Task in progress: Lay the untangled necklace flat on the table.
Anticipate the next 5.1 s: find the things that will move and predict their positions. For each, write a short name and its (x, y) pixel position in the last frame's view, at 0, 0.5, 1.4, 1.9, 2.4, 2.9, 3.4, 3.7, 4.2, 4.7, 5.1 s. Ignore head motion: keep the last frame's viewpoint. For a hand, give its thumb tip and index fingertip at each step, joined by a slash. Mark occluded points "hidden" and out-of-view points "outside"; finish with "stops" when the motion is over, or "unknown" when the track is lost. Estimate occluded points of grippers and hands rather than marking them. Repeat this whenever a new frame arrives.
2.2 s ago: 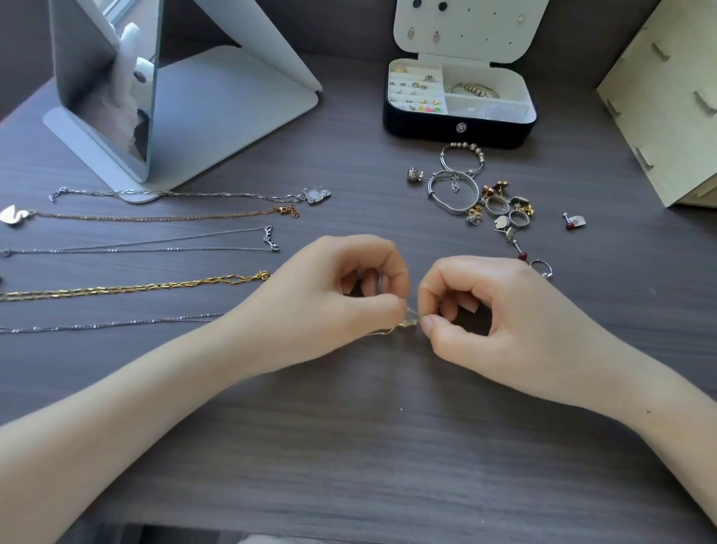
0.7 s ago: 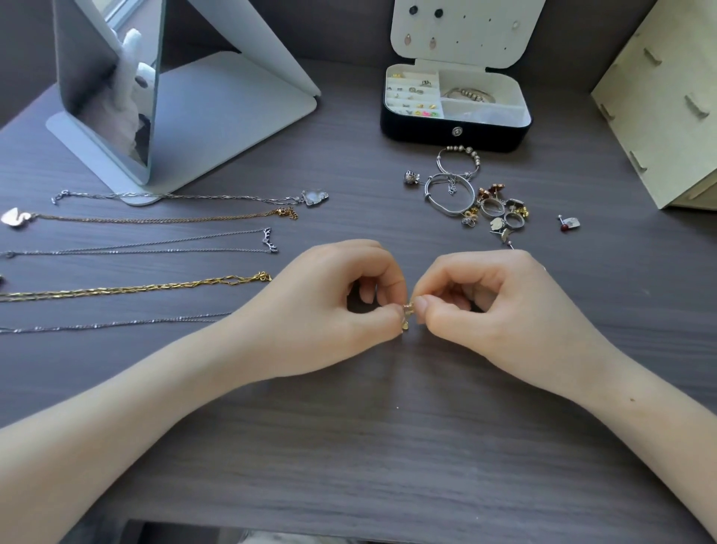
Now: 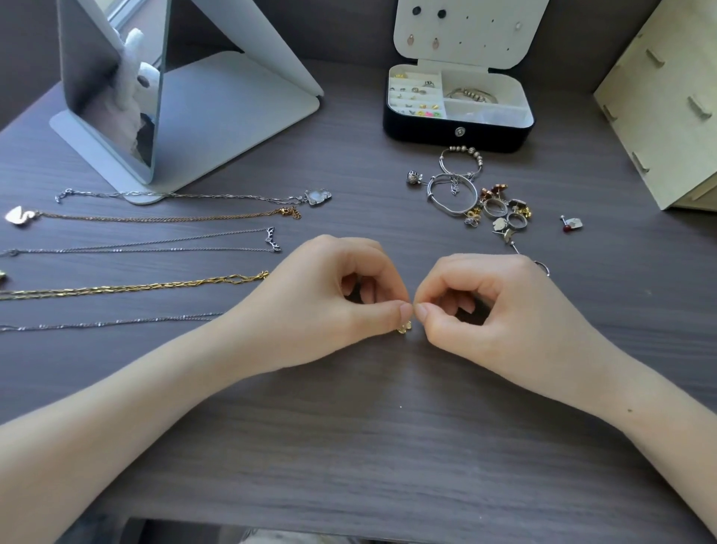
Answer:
gold necklace with butterfly pendant: (406, 326) (402, 325) (408, 324) (407, 328) (410, 326) (401, 327) (394, 317) (398, 321) (404, 315) (406, 320) (411, 316)
left hand: (422, 320)/(411, 323) (419, 308)/(416, 312) (416, 311)/(409, 318) (415, 307)/(419, 314) (406, 312)/(407, 316) (409, 307)/(404, 314) (410, 289)/(412, 294) (406, 291)/(405, 306) (403, 290)/(390, 301) (408, 307)/(398, 314) (403, 301)/(399, 305)
right hand: (416, 313)/(418, 326) (422, 300)/(413, 315) (423, 301)/(423, 313) (418, 304)/(421, 319) (418, 308)/(421, 313) (416, 292)/(422, 296) (410, 280)/(392, 292) (415, 282)/(410, 299) (421, 279)/(420, 286) (410, 306)/(416, 311) (424, 313)/(418, 325)

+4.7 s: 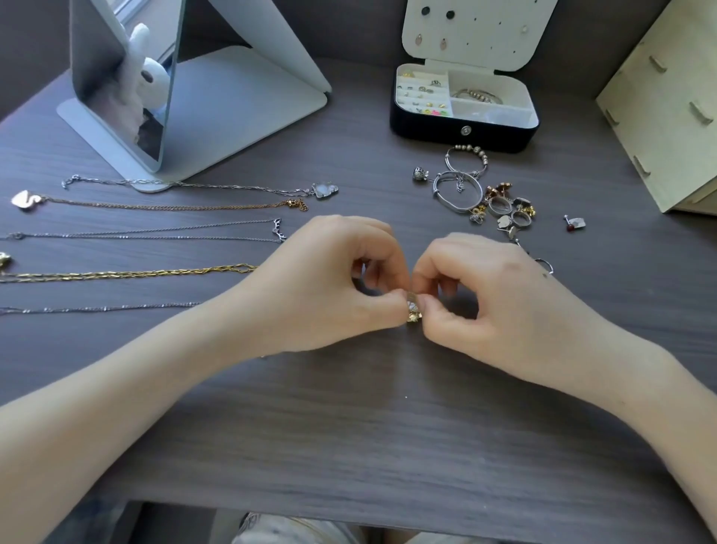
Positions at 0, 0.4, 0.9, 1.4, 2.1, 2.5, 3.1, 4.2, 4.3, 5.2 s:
gold necklace with butterfly pendant: (413, 311) (419, 307) (396, 309) (387, 309) stops
left hand: (417, 297)/(406, 304) (411, 292)/(406, 296) (406, 304)/(405, 305) (414, 291)/(415, 301) (417, 284)/(418, 295) (419, 287)/(421, 297) (426, 285)/(420, 287) (427, 291)/(415, 302) (421, 291)/(409, 302) (411, 278)/(409, 272)
right hand: (417, 298)/(422, 303) (432, 304)/(426, 316) (420, 277)/(424, 281) (430, 271)/(423, 287) (430, 282)/(417, 300) (427, 279)/(422, 295) (421, 276)/(404, 283) (407, 284)/(418, 304) (413, 290)/(418, 309) (411, 282)/(415, 302)

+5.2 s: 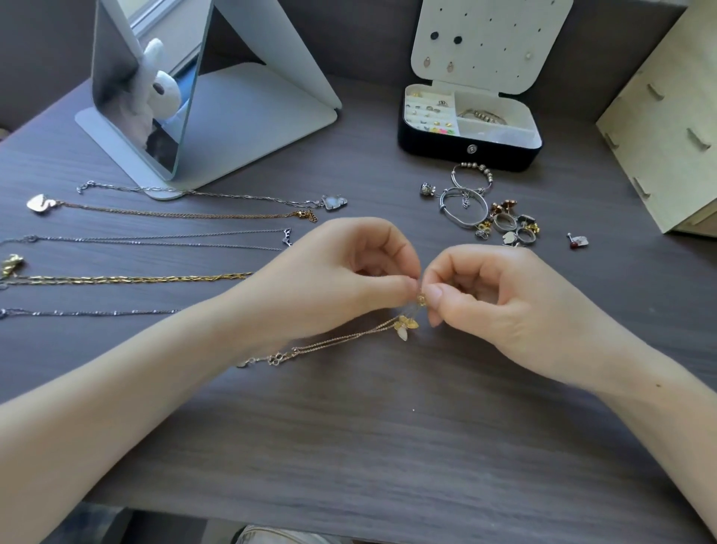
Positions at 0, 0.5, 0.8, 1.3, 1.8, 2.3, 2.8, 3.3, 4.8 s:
gold necklace with butterfly pendant: (398, 323) (398, 320) (399, 320) (396, 316) (396, 319) (404, 322) (387, 312) (389, 310) (382, 303)
left hand: (420, 290)/(418, 284) (421, 300)/(417, 269) (411, 297)/(418, 273) (411, 288)/(417, 269) (415, 285)/(405, 265) (402, 296)/(405, 277) (403, 276)/(412, 268) (415, 274)/(422, 278) (398, 290)/(401, 283)
right hand: (421, 293)/(424, 313) (412, 291)/(414, 308) (415, 306)/(413, 317) (413, 294)/(410, 307) (412, 297)/(411, 312) (408, 302)/(402, 307) (409, 285)/(411, 301) (412, 280)/(415, 296) (414, 287)/(409, 290)

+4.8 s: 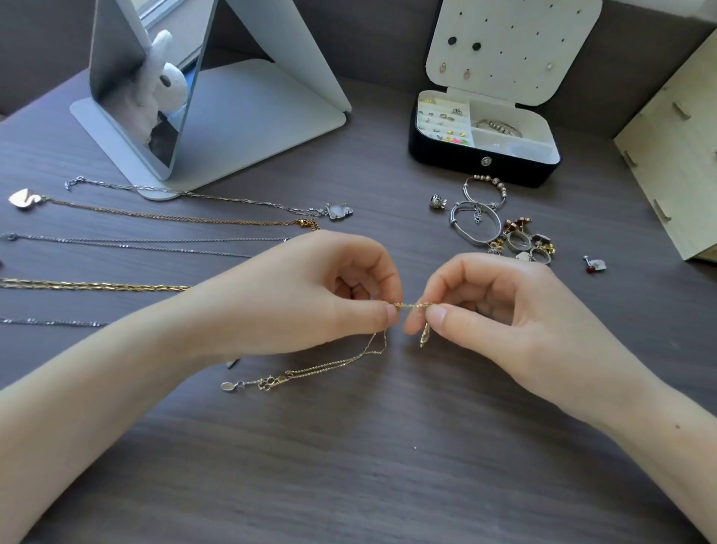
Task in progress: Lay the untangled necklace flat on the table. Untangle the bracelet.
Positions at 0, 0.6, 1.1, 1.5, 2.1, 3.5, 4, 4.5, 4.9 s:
gold necklace with butterfly pendant: (387, 328) (397, 303) (417, 299) (449, 283) hidden (132, 497) (46, 416) (70, 389) (70, 389)
left hand: (404, 315)/(408, 306) (399, 308)/(418, 311) (419, 303)/(418, 309) (407, 308)/(404, 304) (408, 266)/(393, 289) outside/(59, 412) outside (166, 238)/(178, 248) (431, 232)/(442, 232)
right hand: (423, 313)/(417, 315) (429, 287)/(429, 309) (434, 277)/(434, 309) (497, 241)/(484, 258) unknown

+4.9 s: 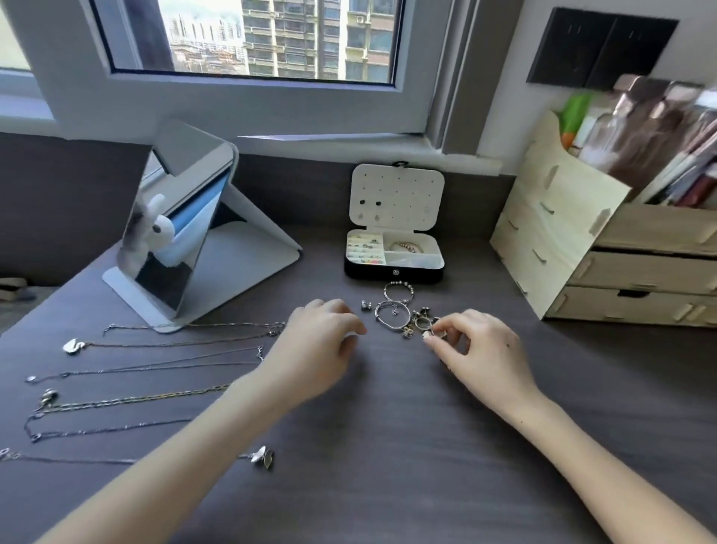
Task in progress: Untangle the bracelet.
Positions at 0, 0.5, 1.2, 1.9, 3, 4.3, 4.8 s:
plain silver bangle: (392, 314) (374, 325) (393, 387) (409, 376) (419, 441) (442, 396) (418, 470)
silver necklace with crown pendant: (366, 305) (370, 325) (376, 361) (380, 383) (335, 408) (398, 432) (378, 439)
left hand: (355, 327)/(367, 325) (371, 352)/(379, 335) (389, 433)/(404, 417) (368, 414)/(385, 424) (339, 414)/(356, 415) (409, 413)/(419, 397) (372, 432)/(369, 440)
right hand: (427, 338)/(433, 336) (425, 328)/(430, 329) (399, 409)/(396, 395) (418, 376)/(427, 388) (435, 460)/(444, 464) (472, 377)/(465, 390) (438, 466)/(448, 476)

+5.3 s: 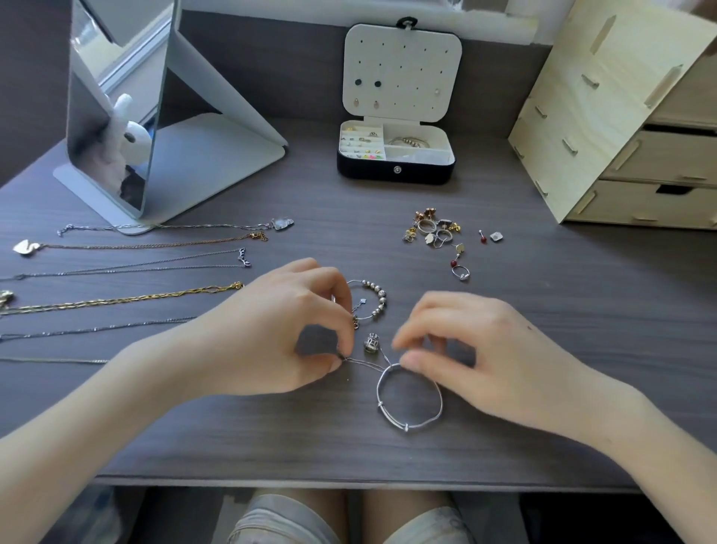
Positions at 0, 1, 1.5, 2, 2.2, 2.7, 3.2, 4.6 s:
plain silver bangle: (409, 397) (422, 400) (472, 318) hidden hidden hidden (438, 308) hidden
beaded silver bracelet: (363, 301) (363, 301) (363, 301) (357, 291) (361, 259) (366, 245) (368, 243) (363, 257)
silver necklace with crown pendant: (372, 344) (396, 395) (409, 402) (382, 392) (378, 370) (390, 353) (394, 350) (388, 359)
left hand: (345, 358)/(349, 356) (322, 345)/(368, 359) (321, 357)/(353, 376) (327, 288)/(357, 284) (329, 262)/(346, 257) (348, 286)/(370, 270) (365, 280)/(380, 271) (362, 265)/(363, 277)
right hand: (400, 356)/(394, 355) (418, 370)/(399, 357) (471, 295)/(458, 295) (370, 297)/(374, 299) (381, 262)/(384, 273) (393, 253)/(390, 261) (400, 253)/(389, 258) (361, 276)/(356, 284)

